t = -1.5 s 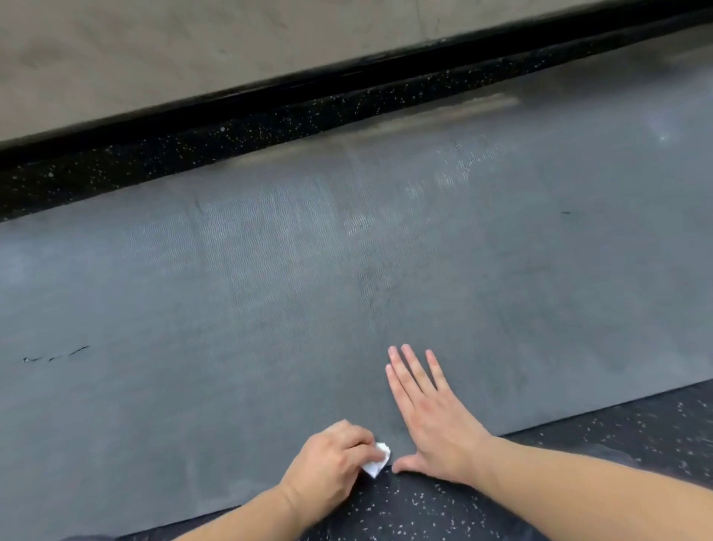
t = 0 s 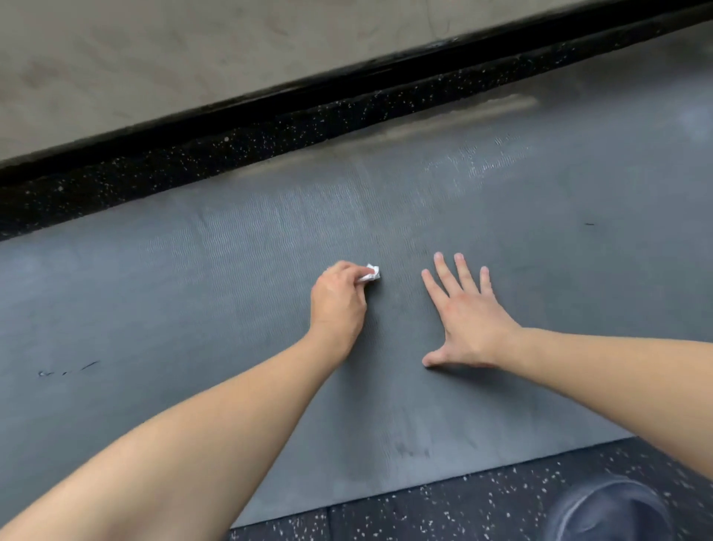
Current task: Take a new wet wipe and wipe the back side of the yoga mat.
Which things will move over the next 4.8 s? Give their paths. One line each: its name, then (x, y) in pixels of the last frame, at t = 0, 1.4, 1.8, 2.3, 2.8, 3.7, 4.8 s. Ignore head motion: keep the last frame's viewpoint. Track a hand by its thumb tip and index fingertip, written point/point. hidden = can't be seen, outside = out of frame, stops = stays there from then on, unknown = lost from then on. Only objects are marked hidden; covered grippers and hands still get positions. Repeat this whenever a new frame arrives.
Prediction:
crumpled white wet wipe: (370, 273) (318, 170) (370, 195) (398, 296) (444, 466) (401, 204) (454, 400)
left hand: (359, 284)/(371, 277) (323, 162)/(325, 175) (363, 197)/(371, 198) (388, 306)/(398, 301) (429, 462)/(448, 464) (391, 205)/(400, 208) (438, 406)/(457, 398)
right hand: (420, 364)/(427, 267) (441, 317)/(427, 215) (442, 316)/(427, 215) (450, 408)/(454, 293) (455, 468)/(452, 371) (496, 301)/(467, 198) (492, 481)/(483, 362)

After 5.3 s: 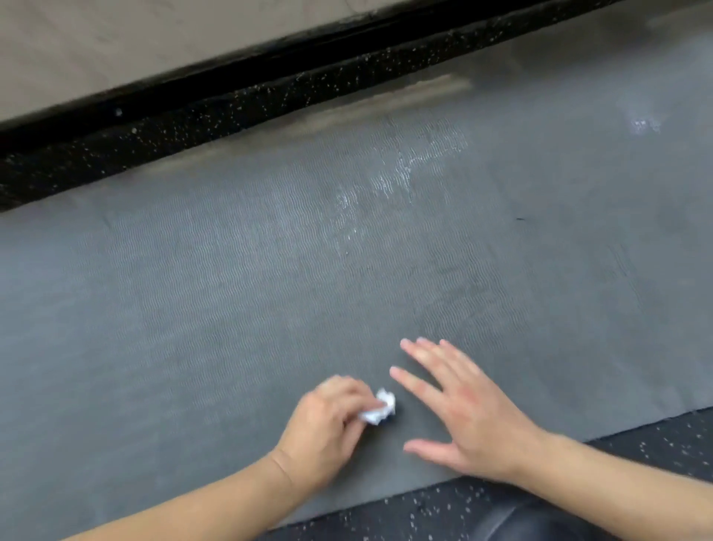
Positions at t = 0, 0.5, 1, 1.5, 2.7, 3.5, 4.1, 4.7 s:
crumpled white wet wipe: (380, 407) (311, 123) (368, 267) (416, 424) (336, 123) (415, 316) (454, 466) (344, 99)
left hand: (365, 410)/(382, 407) (309, 123)/(312, 125) (359, 267)/(371, 267) (393, 428)/(420, 429) (337, 123)/(337, 128) (402, 322)/(417, 321) (441, 472)/(450, 474) (350, 94)/(350, 100)
right hand: (405, 451)/(392, 369) (444, 339)/(429, 231) (435, 356)/(436, 241) (414, 440)/(432, 328) (471, 349)/(480, 240) (456, 399)/(474, 285) (463, 485)/(480, 355) (538, 364)/(520, 240)

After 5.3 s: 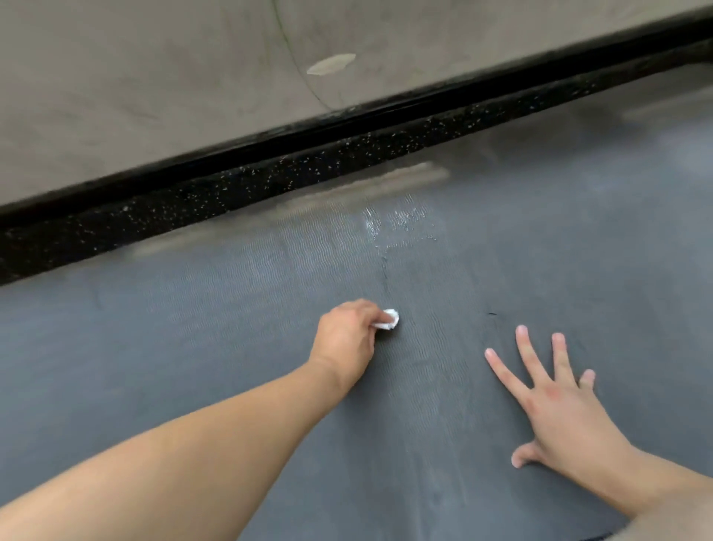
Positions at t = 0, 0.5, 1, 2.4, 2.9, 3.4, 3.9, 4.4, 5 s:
crumpled white wet wipe: (388, 319) (381, 307) (416, 388) (389, 319) (391, 237) (420, 334) (476, 513) (410, 293) (440, 272)
left hand: (373, 324)/(386, 324) (372, 307)/(383, 304) (410, 392)/(417, 391) (392, 327)/(394, 323) (383, 242)/(391, 239) (410, 344)/(421, 339) (465, 517)/(476, 522) (405, 304)/(415, 291) (426, 273)/(439, 275)
right hand: (503, 470)/(490, 344) (507, 468)/(483, 345) (511, 471)/(489, 347) (497, 452)/(493, 343) (518, 442)/(497, 325) (498, 521)/(509, 387) outside/(502, 440) (524, 461)/(521, 354) (532, 440)/(533, 320)

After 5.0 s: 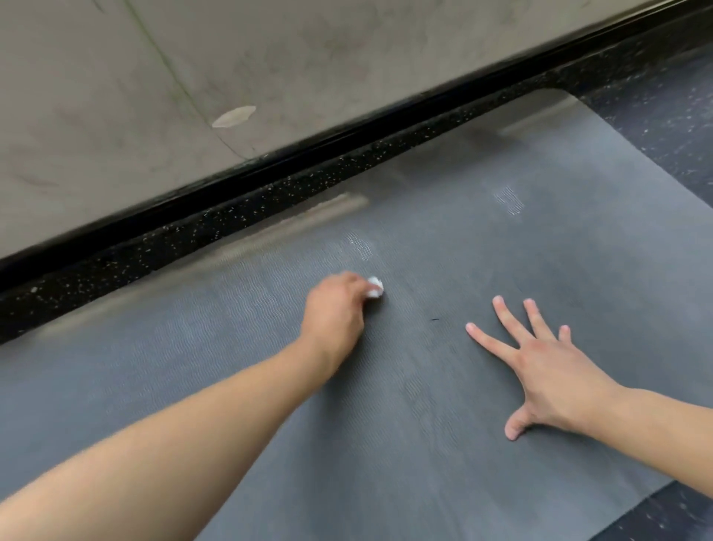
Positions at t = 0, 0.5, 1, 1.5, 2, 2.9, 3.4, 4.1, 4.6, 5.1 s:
crumpled white wet wipe: (374, 288) (407, 344) (487, 505) (376, 261) (385, 253) (459, 388) (540, 519) (320, 199) (435, 319) (490, 379)
left hand: (361, 291)/(374, 291) (399, 346)/(412, 344) (475, 510)/(491, 513) (368, 270)/(378, 259) (366, 265)/(379, 261) (454, 387)/(460, 379) (529, 525)/(543, 512) (322, 192)/(324, 194) (412, 332)/(433, 318) (474, 397)/(492, 379)
right hand: (501, 440)/(469, 315) (566, 499)/(531, 355) outside/(507, 427) (508, 480)/(476, 368) (470, 435)/(430, 312) (495, 469)/(476, 339) outside/(503, 436) (510, 363)/(454, 258) (511, 363)/(455, 259) (569, 479)/(496, 345)

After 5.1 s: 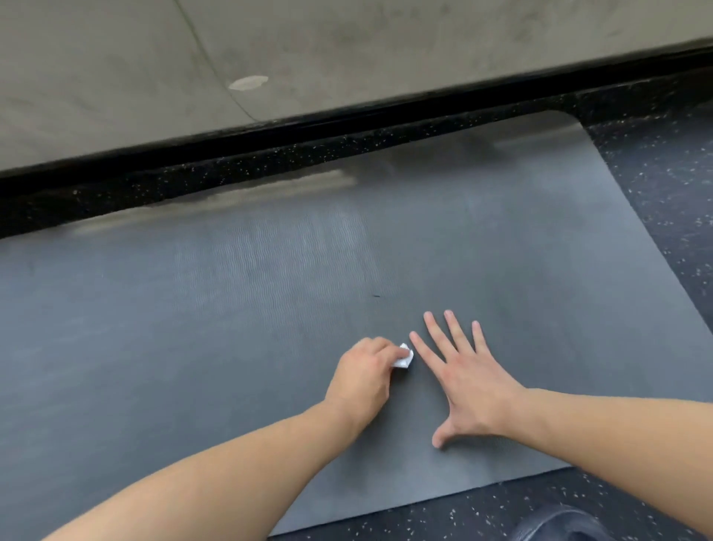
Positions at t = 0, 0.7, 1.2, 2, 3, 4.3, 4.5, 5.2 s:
crumpled white wet wipe: (403, 356) (420, 447) (324, 153) (372, 224) (415, 379) (356, 154) (378, 173) (407, 238)
left hand: (385, 366)/(405, 356) (409, 444)/(430, 440) (325, 149)/(325, 151) (371, 222)/(375, 224) (395, 391)/(417, 380) (349, 154)/(354, 154) (368, 178)/(375, 175) (399, 235)/(406, 234)
right hand: (433, 446)/(416, 329) (440, 474)/(401, 374) (409, 270)/(400, 180) (384, 260)/(379, 178) (463, 449)/(445, 354) (443, 254)/(440, 205) (443, 253)/(441, 205) (440, 329)/(450, 265)

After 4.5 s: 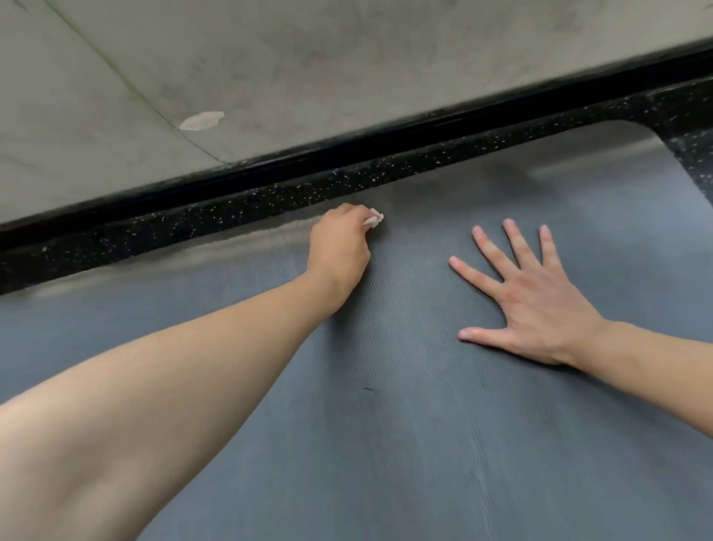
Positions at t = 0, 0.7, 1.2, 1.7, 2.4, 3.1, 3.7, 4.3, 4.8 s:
crumpled white wet wipe: (373, 218) (410, 307) (448, 463) outside outside (374, 180) (387, 191) (387, 188) (460, 350)
left hand: (359, 225)/(369, 220) (398, 305)/(408, 300) (426, 471)/(447, 463) outside outside (370, 184)/(373, 182) (374, 198)/(388, 192) (378, 192)/(390, 193) (435, 359)/(462, 357)
right hand: (460, 330)/(456, 259) (454, 451)/(470, 344) (471, 476)/(466, 351) outside/(506, 438) outside/(504, 479) (553, 407)/(510, 264) (557, 405)/(512, 265) (554, 407)/(507, 260) (557, 415)/(509, 264)

